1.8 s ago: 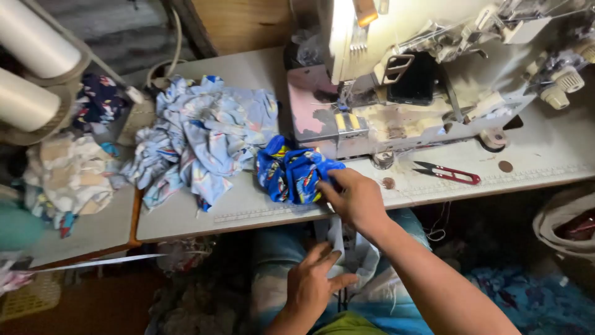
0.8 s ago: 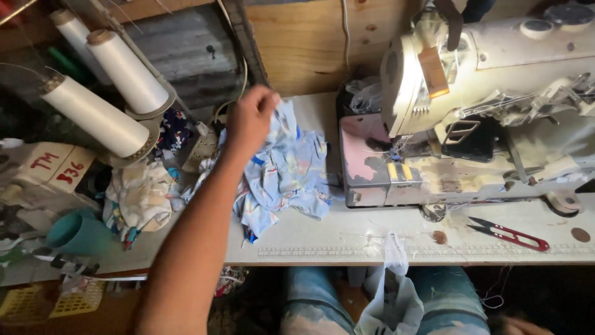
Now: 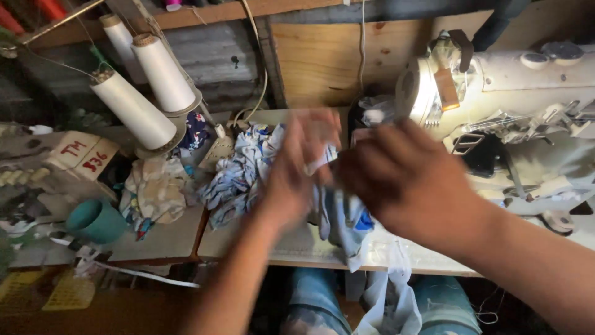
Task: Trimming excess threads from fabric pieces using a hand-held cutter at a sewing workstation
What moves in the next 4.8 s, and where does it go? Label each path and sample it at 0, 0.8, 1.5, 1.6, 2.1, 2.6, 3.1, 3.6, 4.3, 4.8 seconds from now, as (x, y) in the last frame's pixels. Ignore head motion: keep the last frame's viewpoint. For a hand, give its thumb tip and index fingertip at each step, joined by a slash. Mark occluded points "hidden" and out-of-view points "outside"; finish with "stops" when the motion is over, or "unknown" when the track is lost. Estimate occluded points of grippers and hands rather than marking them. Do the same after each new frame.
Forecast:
red thread snips: (520, 246) (520, 246) (496, 247) (477, 250) (431, 256) (498, 231) (518, 240) stops
light blue printed garment with blue cuffs: (337, 200) (325, 215) (341, 214) (343, 214) (343, 215) (334, 214) (334, 211) (333, 214) (328, 218) (331, 215)
left hand: (351, 180)/(340, 139) (400, 254)/(402, 238) (420, 239)/(422, 237) (421, 240)/(424, 238) (421, 249)/(423, 248) (390, 286)/(388, 285) (382, 278)/(384, 275) (408, 269)/(411, 266) (356, 267)/(350, 276) (370, 284)/(374, 261)
right hand: (343, 168)/(352, 167) (389, 266)/(391, 263) (501, 255)/(491, 248) (470, 261)/(462, 247) (425, 253)/(426, 263) (479, 238)/(488, 227) (422, 259)/(427, 273) (405, 290)/(403, 277) (401, 283)/(403, 301) (396, 299)/(397, 276)

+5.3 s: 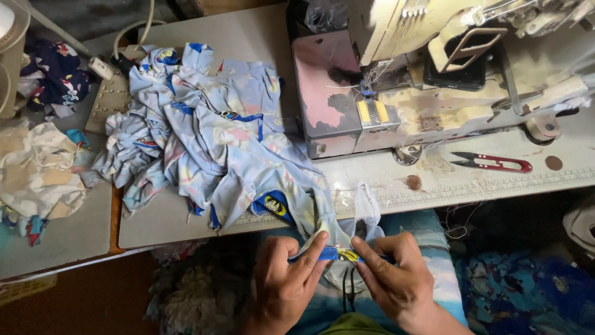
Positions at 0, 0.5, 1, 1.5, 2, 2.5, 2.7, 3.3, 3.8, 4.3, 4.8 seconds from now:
light blue printed garment with blue cuffs: (270, 181) (270, 181) (258, 164) (329, 143) (325, 139) (324, 127) (319, 126) (293, 135) (285, 146) (333, 152) (311, 122)
left hand: (325, 256)/(322, 232) (321, 260)/(325, 241) (307, 181)/(312, 186) (342, 87)/(334, 86) (342, 73)/(347, 65) (345, 51)/(346, 46) (346, 48)/(341, 47) (352, 69)/(344, 89) (365, 84)/(353, 89) (355, 146)/(345, 119) (328, 76)/(307, 68)
right hand: (360, 260)/(359, 236) (356, 256)/(350, 239) (366, 213)/(359, 210) (371, 146)/(364, 173) (368, 152)/(360, 167) (370, 145)/(358, 167) (371, 128)/(353, 159) (383, 119)/(365, 117) (361, 127)/(361, 133) (362, 194)/(358, 196) (358, 145)/(353, 156)

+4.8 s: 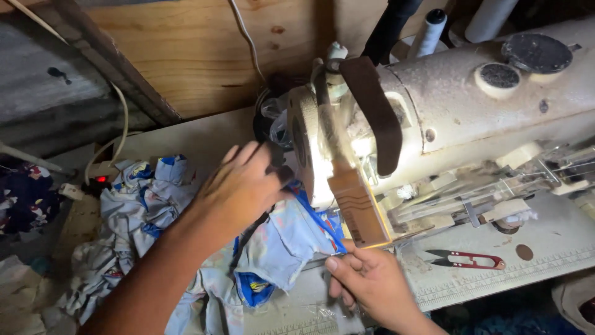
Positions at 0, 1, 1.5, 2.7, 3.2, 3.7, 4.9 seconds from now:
red thread snips: (468, 260) (468, 260) (468, 260) (468, 260) (468, 260) (465, 264) (326, 245)
light blue printed garment with blue cuffs: (279, 247) (294, 269) (314, 253) (246, 262) (239, 267) (264, 265) (229, 273)
left hand: (291, 202)/(270, 194) (322, 255)/(308, 249) (324, 260)/(308, 265) (337, 258)/(330, 246) (314, 205)/(306, 209) (287, 195)/(276, 169) (287, 273)/(285, 283)
right hand: (329, 264)/(325, 273) (333, 292)/(329, 283) (332, 281)/(329, 268) (337, 266)/(331, 230) unknown

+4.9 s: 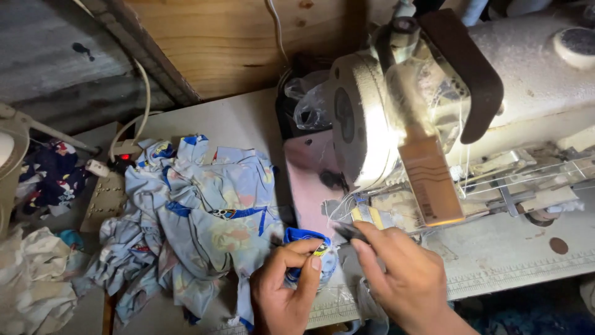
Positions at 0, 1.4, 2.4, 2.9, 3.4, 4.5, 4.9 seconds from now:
red thread snips: (351, 232) (404, 313) outside (404, 314) (397, 314) (545, 269) (545, 269)
light blue printed garment with blue cuffs: (256, 256) (265, 292) (266, 284) (266, 289) (268, 286) outside (273, 289)
left hand: (314, 258)/(311, 268) (351, 316)/(350, 299) (352, 303)/(350, 290) (352, 293)/(356, 285) (342, 289)/(348, 281) outside (279, 333)/(276, 334)
right hand: (356, 245)/(356, 225) (361, 287)/(365, 296) (351, 331)/(363, 310) (372, 286)/(371, 289) (376, 302)/(391, 283) outside (419, 308)/(420, 288)

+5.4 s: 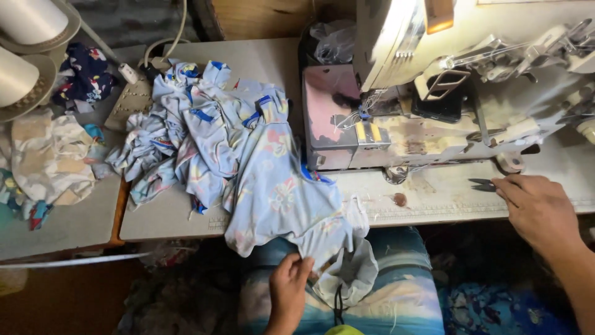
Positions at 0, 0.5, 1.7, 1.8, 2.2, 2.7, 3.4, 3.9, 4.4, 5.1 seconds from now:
red thread snips: (493, 186) (352, 191) (432, 215) (439, 200) (462, 194) stops
light blue printed garment with blue cuffs: (284, 191) (280, 196) (290, 193) (295, 186) (304, 183) (287, 184) (270, 182) (268, 187) stops
left hand: (310, 258)/(308, 261) (290, 282)/(294, 273) (354, 259)/(357, 235) (357, 264)/(357, 235) (331, 258)/(324, 234) (286, 176)/(286, 167) (312, 242)/(301, 253) (313, 252)/(315, 248) (312, 264)/(315, 257) (315, 267)/(317, 249)
right hand: (505, 195)/(499, 184) (348, 196)/(351, 185) (422, 214)/(421, 204) (427, 214)/(433, 198) (404, 243)/(392, 228) (362, 254)/(359, 255) (364, 247)/(363, 263) (352, 258)/(341, 252) (351, 263)/(343, 257) (342, 269)/(338, 245)

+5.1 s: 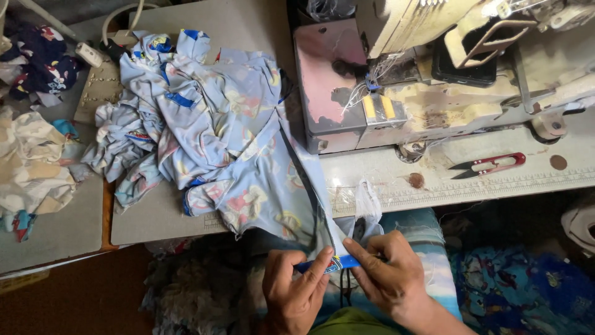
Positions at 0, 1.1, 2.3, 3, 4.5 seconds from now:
light blue printed garment with blue cuffs: (265, 181) (337, 133) (328, 122) (296, 124) (312, 123)
left hand: (325, 266)/(327, 247) (356, 66)/(341, 76) (353, 38)/(353, 37) (354, 64)/(353, 74) (343, 83)/(323, 70)
right hand: (356, 263)/(350, 237) (373, 136)/(360, 159) (376, 131)/(366, 159) (388, 117)/(372, 109) (363, 145)/(356, 138)

